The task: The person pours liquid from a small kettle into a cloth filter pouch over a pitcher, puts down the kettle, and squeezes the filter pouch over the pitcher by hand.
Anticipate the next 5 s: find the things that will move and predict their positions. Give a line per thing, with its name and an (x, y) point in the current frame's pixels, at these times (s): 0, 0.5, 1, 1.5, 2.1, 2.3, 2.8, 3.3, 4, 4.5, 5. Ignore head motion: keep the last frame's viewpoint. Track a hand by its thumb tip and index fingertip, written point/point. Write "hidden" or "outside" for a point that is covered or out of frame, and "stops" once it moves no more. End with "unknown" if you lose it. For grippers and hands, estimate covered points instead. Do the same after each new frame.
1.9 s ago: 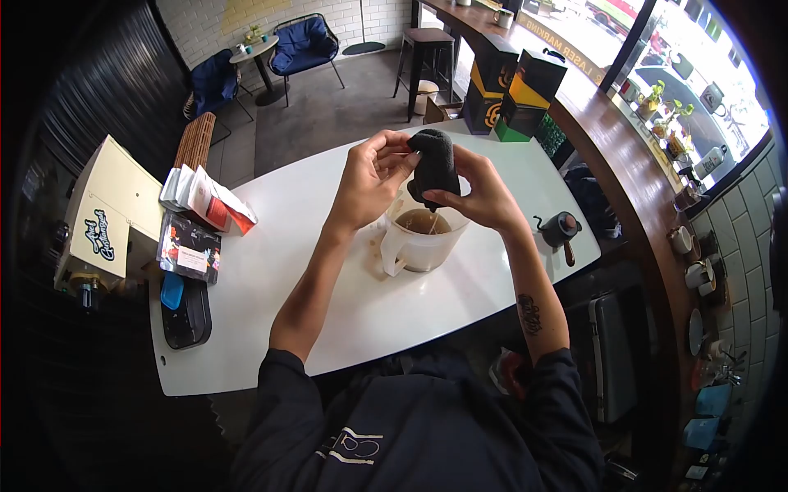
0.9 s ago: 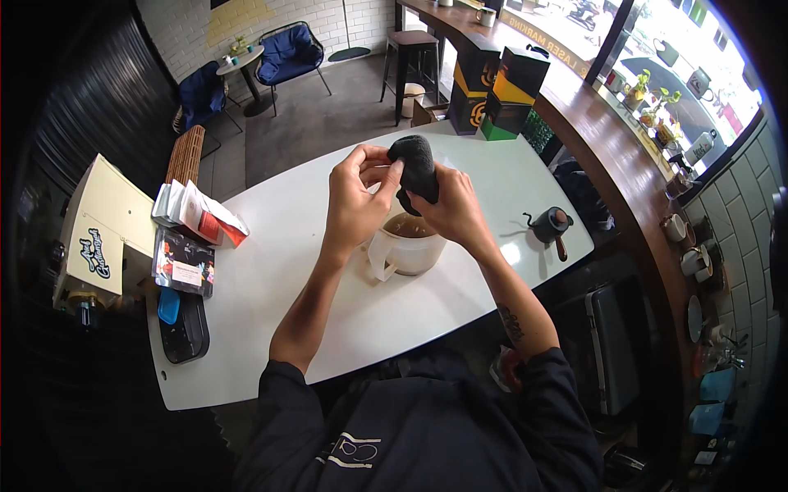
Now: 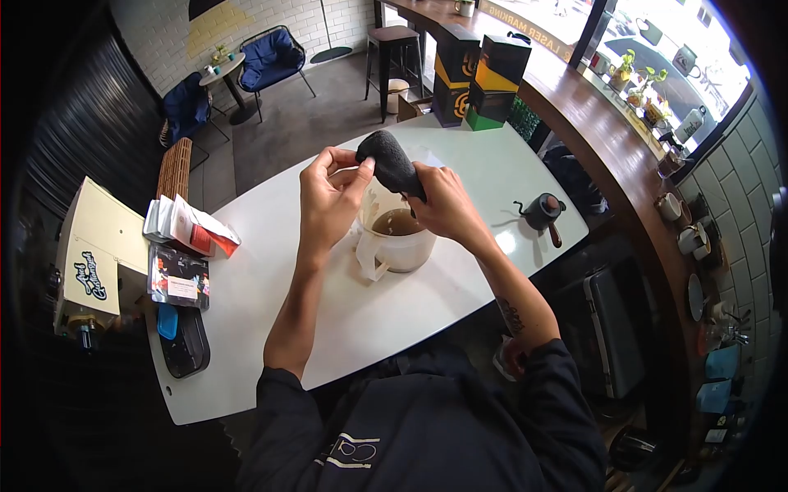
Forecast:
black cloth filter pouch: (393, 165) (390, 170) (391, 168) (385, 170) (390, 174) (392, 180) (390, 182) (393, 163) (390, 175) stops
left hand: (369, 157)/(364, 158) (375, 157)/(368, 153) (375, 153)/(366, 154) (369, 157)/(361, 158) (378, 161)/(364, 161) (382, 168)/(367, 166) (377, 177)/(362, 182) (383, 157)/(364, 155) (392, 165)/(387, 141) (380, 164)/(381, 146) (380, 167)/(376, 137)
right hand: (409, 195)/(412, 184) (409, 206)/(417, 154) (390, 189)/(397, 171) (401, 196)/(407, 159) (412, 185)/(412, 159) (422, 182)/(418, 167) (429, 188)/(420, 176) (405, 189)/(382, 158) (394, 183)/(387, 172) (394, 183)/(387, 173) (398, 185)/(380, 161)

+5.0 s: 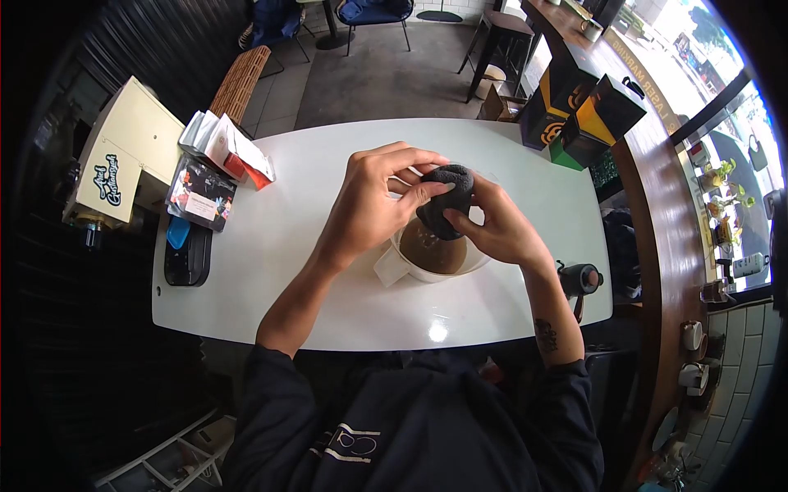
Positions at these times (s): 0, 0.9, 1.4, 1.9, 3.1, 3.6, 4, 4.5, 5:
black cloth filter pouch: (446, 200) (456, 199) (461, 208) (442, 198) (455, 200) (458, 205) (450, 200) (456, 200) (448, 201)
left hand: (437, 187)/(447, 153) (430, 187)/(473, 170) (425, 192)/(470, 168) (407, 179)/(418, 169) (411, 177)/(446, 157) (434, 175)/(463, 166) (424, 189)/(433, 174) (448, 191)/(447, 170) (462, 190)/(479, 139)
right hand: (450, 210)/(442, 174) (445, 217)/(443, 180) (444, 216)/(442, 188) (440, 212)/(446, 195) (454, 204)/(458, 179) (456, 214)/(455, 185) (448, 214)/(452, 196) (452, 216)/(461, 192) (450, 212)/(453, 179)

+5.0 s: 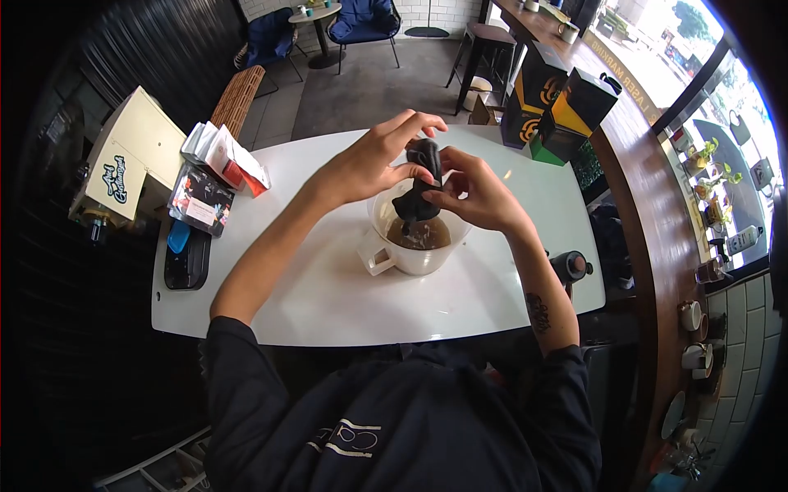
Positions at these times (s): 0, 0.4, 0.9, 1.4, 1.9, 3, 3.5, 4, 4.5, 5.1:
black cloth filter pouch: (421, 184) (450, 170) (454, 187) (454, 188) (458, 190) (450, 181) (454, 180) (440, 189) (425, 182) (427, 180)
left hand: (432, 172)/(443, 125) (436, 213)/(421, 162) (424, 200)/(432, 167) (435, 203)/(440, 183) (427, 193)/(427, 185) (432, 209)/(423, 160) (429, 199)/(436, 170) (417, 199)/(420, 183) (426, 193)/(418, 185) (452, 198)/(437, 190)
right hand: (424, 196)/(427, 168) (437, 181)/(451, 160) (452, 184)/(456, 157) (457, 176)/(458, 171) (460, 178)/(462, 173) (461, 154)/(458, 161) (446, 196)/(464, 168) (452, 211)/(456, 182) (447, 169)/(443, 160) (444, 158)/(441, 148)

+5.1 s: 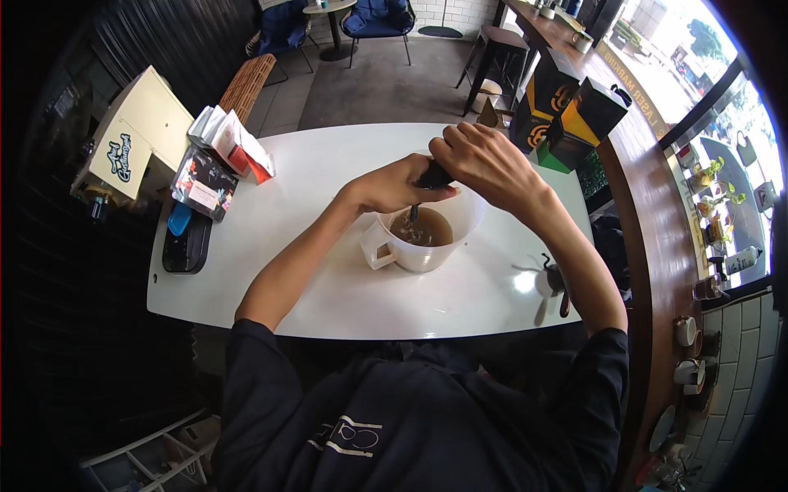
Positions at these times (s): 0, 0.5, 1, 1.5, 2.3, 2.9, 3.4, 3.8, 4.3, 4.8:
black cloth filter pouch: (435, 177) (457, 178) (456, 169) (453, 172) (455, 179) (473, 173) (466, 174) (455, 176) (466, 187) (464, 179)
left hand: (458, 196)/(443, 188) (449, 209)/(444, 165) (440, 176)/(447, 163) (438, 173)/(445, 168) (435, 189)/(441, 174) (451, 204)/(450, 159) (432, 176)/(445, 158) (423, 178)/(441, 170) (439, 203)/(445, 176) (449, 207)/(457, 162)
right hand: (453, 156)/(451, 146) (492, 174)/(485, 163) (457, 177)/(474, 167) (460, 182)/(464, 165) (465, 189)/(471, 173) (475, 148)/(491, 163) (465, 156)/(480, 178) (457, 170)/(468, 168) (463, 179)/(477, 173) (463, 181)/(474, 177)

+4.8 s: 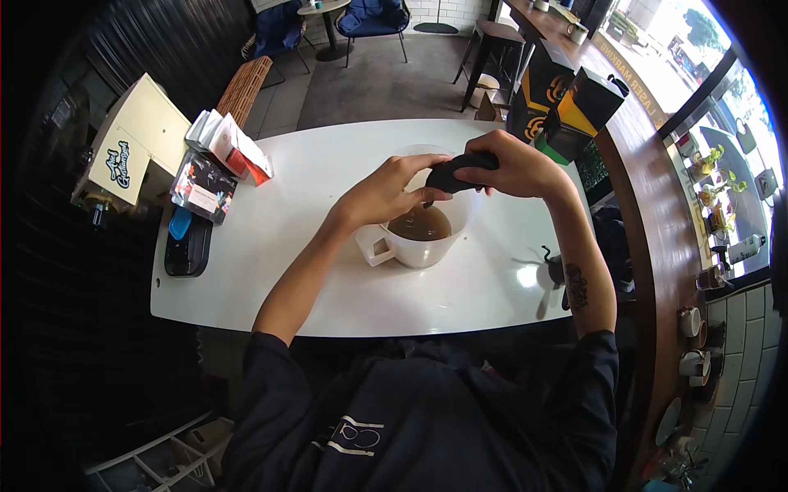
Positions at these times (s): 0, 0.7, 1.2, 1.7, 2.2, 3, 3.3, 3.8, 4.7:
black cloth filter pouch: (458, 172) (470, 185) (464, 185) (452, 171) (443, 182) (442, 190) (453, 183) stops
left hand: (444, 201)/(451, 156) (423, 201)/(441, 167) (433, 218)/(444, 169) (445, 191)/(450, 174) (434, 188)/(446, 179) (435, 215)/(443, 181) (444, 197)/(455, 170) (438, 197)/(455, 184) (441, 199)/(451, 189)
right hand: (457, 174)/(469, 170) (476, 187)/(486, 170) (473, 190)/(475, 169) (459, 181)/(456, 162) (457, 179)/(445, 172) (467, 187)/(442, 181) (472, 183)/(451, 171) (475, 183)/(447, 175) (486, 181)/(457, 169)

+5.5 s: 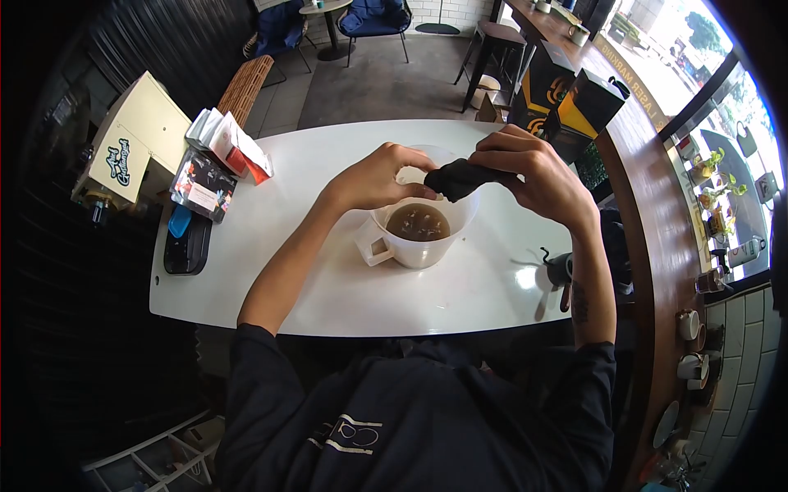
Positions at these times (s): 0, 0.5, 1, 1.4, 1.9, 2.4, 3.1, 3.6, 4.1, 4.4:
black cloth filter pouch: (462, 177) (459, 180) (468, 171) (469, 178) (466, 176) (451, 180) (448, 176) (439, 176) stops
left hand: (430, 194)/(440, 177) (430, 186)/(438, 183) (431, 198)/(427, 190) (424, 198)/(424, 193) (433, 196)/(435, 189) (431, 203)/(445, 151) (418, 184)/(431, 152) (410, 161)/(412, 161) (416, 184)/(409, 174) (422, 188)/(416, 175)
right hand: (498, 170)/(471, 155) (488, 172)/(466, 159) (500, 166)/(480, 149) (501, 172)/(480, 155) (495, 172)/(479, 154) (466, 181)/(464, 163) (443, 203)/(452, 184) (434, 207)/(444, 203) (455, 182)/(453, 179) (458, 173)/(455, 173)

